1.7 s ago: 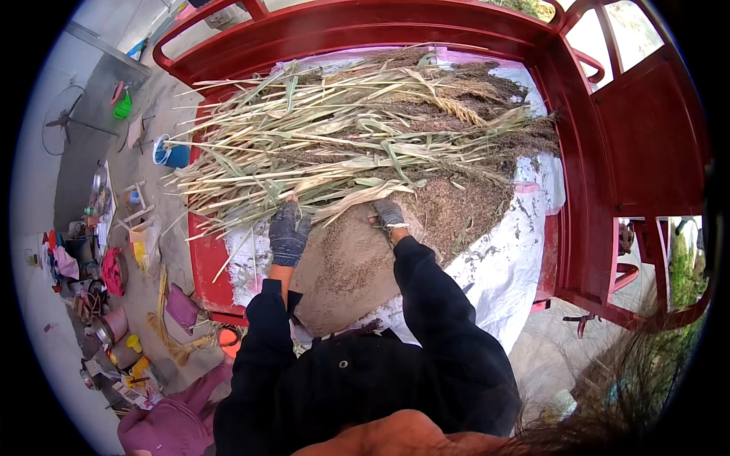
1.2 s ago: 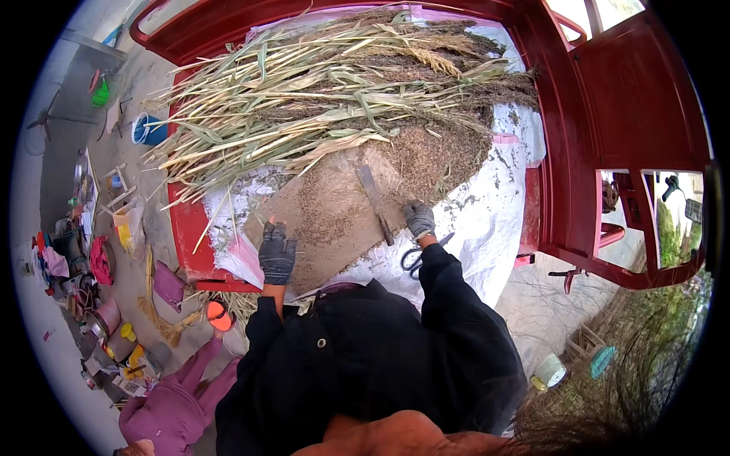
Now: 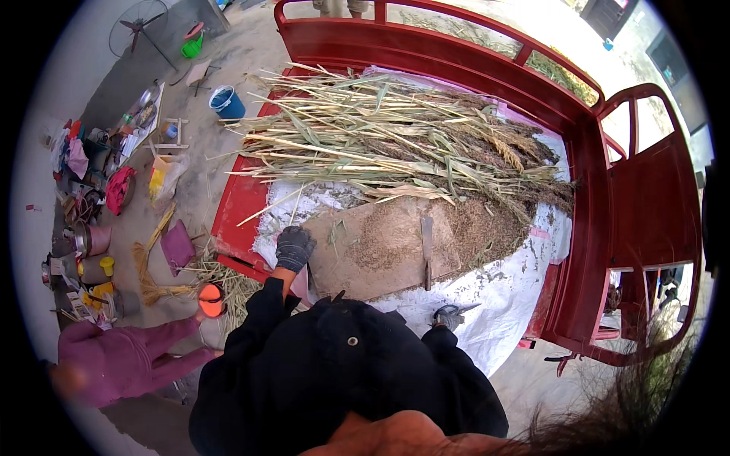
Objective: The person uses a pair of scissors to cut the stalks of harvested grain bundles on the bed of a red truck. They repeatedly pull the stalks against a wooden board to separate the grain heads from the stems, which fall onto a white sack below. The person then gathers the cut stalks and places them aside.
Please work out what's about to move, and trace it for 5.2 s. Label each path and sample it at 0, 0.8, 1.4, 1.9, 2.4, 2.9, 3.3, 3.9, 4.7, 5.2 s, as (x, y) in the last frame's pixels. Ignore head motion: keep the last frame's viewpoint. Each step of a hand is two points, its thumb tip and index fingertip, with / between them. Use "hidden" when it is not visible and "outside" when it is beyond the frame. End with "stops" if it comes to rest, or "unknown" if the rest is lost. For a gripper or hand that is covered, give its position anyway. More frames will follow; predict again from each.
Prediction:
dark metal scissors: (454, 312) (436, 304) (442, 263) (442, 298) (437, 278) (414, 286) (398, 291) (317, 305) (301, 306) (315, 314)
long sorghum stalk: hidden hidden hidden (386, 196) (423, 226) (373, 255) (370, 263) (374, 269) (382, 265) (387, 239)
long sorghum stalk: hidden hidden hidden (387, 185) (419, 219) (366, 234) (339, 239) (339, 239) (339, 239) (348, 233)
left hand: (315, 241)/(309, 232) (357, 194)/(351, 191) (342, 216)/(338, 205) (355, 192)/(356, 189) (374, 245)/(372, 241) (277, 249)/(275, 248) (274, 296)/(273, 292) (267, 303)/(268, 304) (287, 300)/(286, 301) (264, 262)/(263, 258)
right hand: (443, 311)/(460, 317) (425, 308)/(431, 311) (433, 271)/(438, 270) (448, 300)/(434, 305) (441, 285)/(426, 289) (412, 296)/(412, 293) (401, 302)/(400, 297) (329, 313)/(334, 306) (308, 312)/(309, 310) (322, 323)/(324, 316)

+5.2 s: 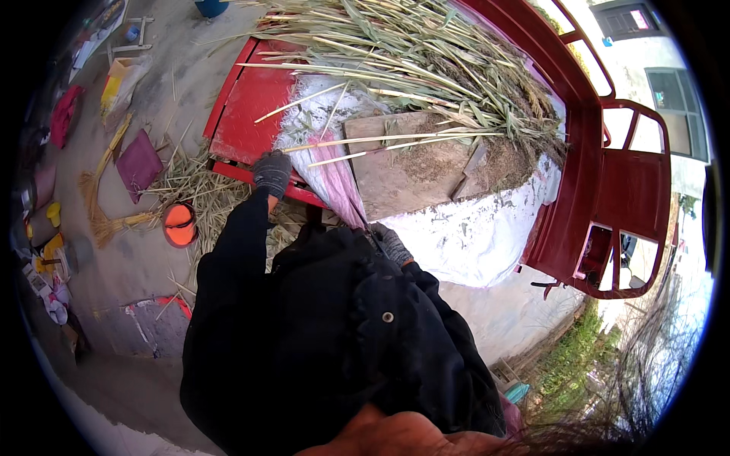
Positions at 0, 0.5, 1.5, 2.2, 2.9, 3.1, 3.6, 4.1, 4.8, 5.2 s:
dark metal scissors: (367, 228) (372, 216) (345, 219) (403, 221) (427, 183) (432, 167) (429, 171) (397, 186) (393, 182) (391, 179)
long sorghum stalk: (382, 138) (398, 143) (405, 165) (428, 152) (442, 169) (455, 158) (462, 153) stops
long sorghum stalk: hidden hidden hidden hidden hidden (428, 103) (416, 109) (431, 148) (434, 150) (429, 112)
left hand: (285, 166)/(281, 162) (304, 159)/(302, 149) (328, 206)/(327, 206) (337, 182)/(331, 161) (334, 183)/(334, 177) (342, 176)/(343, 164) (361, 107)/(359, 100) (382, 160)/(380, 162) (382, 165)/(378, 168) (346, 167)/(346, 163)
right hand: (367, 238)/(366, 230) (370, 223)/(371, 217) (337, 224)/(344, 220) (393, 230)/(402, 227) (424, 190)/(431, 183) (434, 174)/(436, 166) (428, 177)/(430, 173) (389, 190)/(388, 182) stops

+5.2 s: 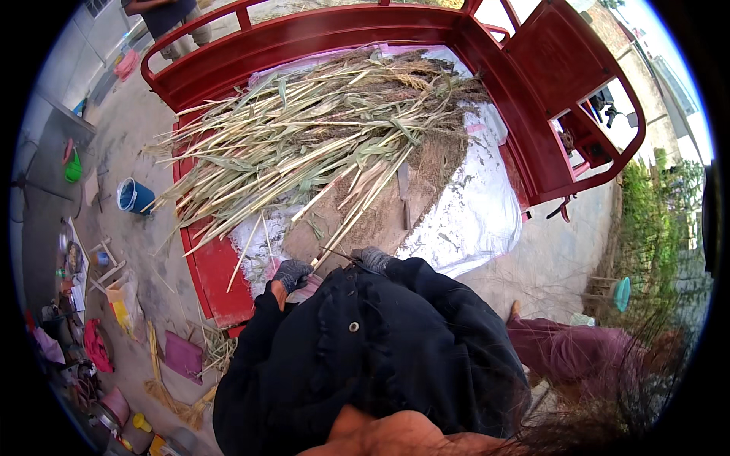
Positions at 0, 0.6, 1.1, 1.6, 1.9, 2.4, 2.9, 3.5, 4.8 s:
dark metal scissors: (348, 258) (385, 256) (362, 244) (355, 239) (356, 242) (354, 240) (353, 258) (349, 264) (352, 270)
long sorghum stalk: (333, 182) (354, 190) (338, 229) (341, 227) (341, 227) (341, 227) hidden hidden hidden
leafy sorghum stalk: hidden hidden hidden hidden (286, 183) (309, 209) (326, 235) (329, 234) (337, 227)
left hand: (309, 276)/(307, 273) (330, 221)/(322, 223) (311, 302)/(306, 301) (278, 235)/(274, 232) (284, 197)/(276, 185) (293, 223)/(288, 209) (297, 264)/(296, 257) (294, 278)/(295, 269) (244, 319)/(246, 317)
right hand: (353, 263)/(353, 259) (391, 264)/(390, 259) (362, 253)/(363, 238) (358, 250)/(356, 233) (358, 251)/(358, 236) (356, 249)/(354, 235) (352, 269)/(352, 262) (342, 272)/(344, 261) (350, 271)/(350, 270)

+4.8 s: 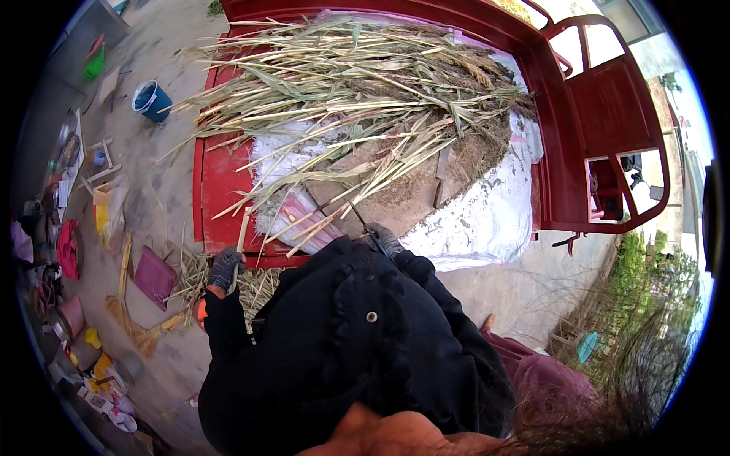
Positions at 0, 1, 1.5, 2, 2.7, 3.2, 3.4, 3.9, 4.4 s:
dark metal scissors: (367, 230) (400, 243) (392, 237) (375, 220) (372, 221) (362, 223) (364, 223) (361, 226) (335, 240)
leafy sorghum stalk: (325, 157) (373, 136) (367, 184) (362, 194) (346, 200) (344, 204) hidden hidden hidden
leafy sorghum stalk: hidden hidden (303, 173) (303, 173) (303, 173) (303, 173) (303, 173) (303, 186) (298, 203)
left hand: (238, 253)/(240, 252) (349, 167)/(345, 165) (331, 217)/(324, 210) (331, 232)/(328, 228) (297, 246)/(293, 242) (257, 225)/(251, 219) (227, 224)/(221, 211) (234, 246)/(232, 243) (230, 262)/(227, 253)
right hand: (366, 231)/(365, 229) (392, 249)/(397, 244) (387, 246)/(388, 243) (368, 226)/(375, 217) (366, 232)/(372, 222) (356, 231)/(365, 224) (360, 232)/(368, 223) (364, 235)/(362, 225) (339, 244)/(335, 238)

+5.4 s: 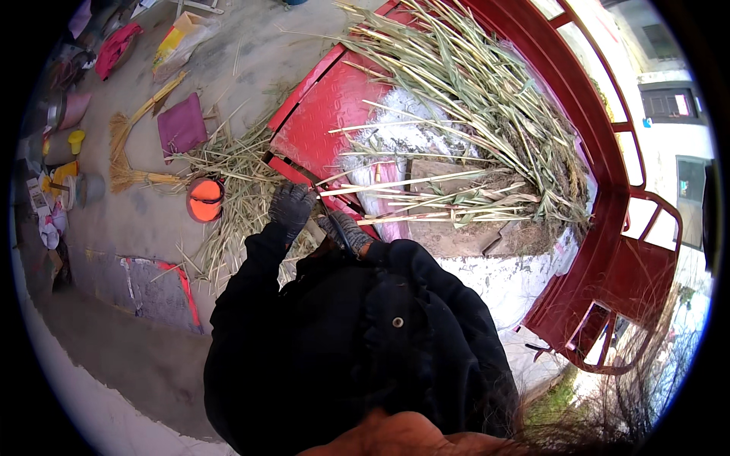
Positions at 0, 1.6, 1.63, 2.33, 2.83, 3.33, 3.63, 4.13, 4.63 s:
dark metal scissors: (331, 222) (449, 236) (450, 236) (447, 236) (451, 233) (455, 243) (455, 235) (441, 235) (446, 242)
leafy sorghum stalk: (405, 182) (435, 196) (435, 194) (434, 199) hidden hidden hidden hidden hidden
long sorghum stalk: hidden hidden hidden (440, 163) (448, 180) (461, 187) hidden hidden hidden
long sorghum stalk: hidden hidden hidden hidden (465, 137) (490, 164) (479, 177) (453, 192) (442, 181)
left hand: (310, 200)/(311, 193) (383, 209)/(382, 194) (384, 207)/(384, 192) (363, 162)/(361, 157) (410, 163)/(402, 154) (449, 156)/(447, 148) (442, 171)/(444, 161) (402, 189)/(399, 180) (361, 185)/(361, 171)
right hand: (323, 229)/(316, 218) (440, 242)/(446, 239) (441, 242)/(446, 239) (438, 240)/(443, 235) (444, 236)/(449, 233) (446, 247)/(452, 245) (447, 238)/(454, 232) (435, 238)/(440, 232) (438, 245)/(444, 240)

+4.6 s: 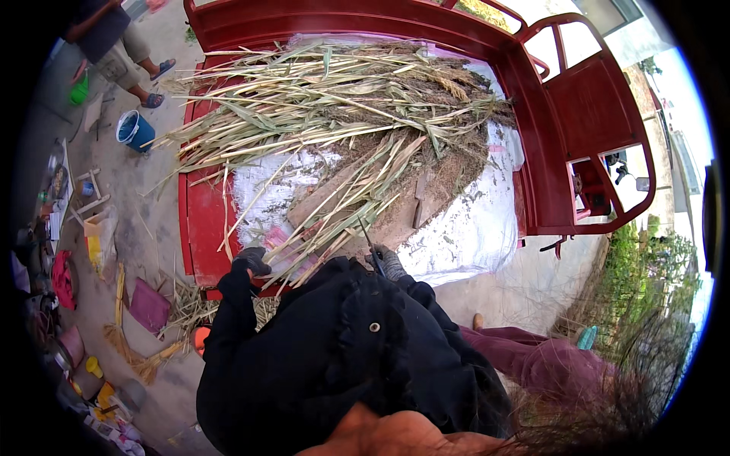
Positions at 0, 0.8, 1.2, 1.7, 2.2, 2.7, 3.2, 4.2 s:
dark metal scissors: (372, 249) (392, 245) (383, 241) (355, 255) (337, 253) (327, 258) (319, 249) (291, 273)
long sorghum stalk: (325, 207) (367, 171) hidden hidden hidden hidden hidden hidden
long sorghum stalk: hidden (358, 159) (351, 190) (338, 208) (343, 213) (334, 212) hidden hidden
long sorghum stalk: hidden hidden (308, 191) (308, 191) (308, 191) (308, 191) (322, 194) (328, 211)
left hand: (269, 266)/(263, 255) (335, 171)/(331, 169) (314, 218)/(315, 218) (298, 234)/(300, 231) (309, 248)/(308, 246) (241, 251)/(240, 249) (250, 243)/(246, 241) (257, 278)/(254, 275)
right hand: (367, 257)/(370, 248) (385, 251)/(391, 245) (376, 249)/(380, 239) (353, 265)/(353, 249) (331, 260)/(336, 254) (344, 269)/(340, 265) (330, 265)/(327, 258) (293, 284)/(296, 275)

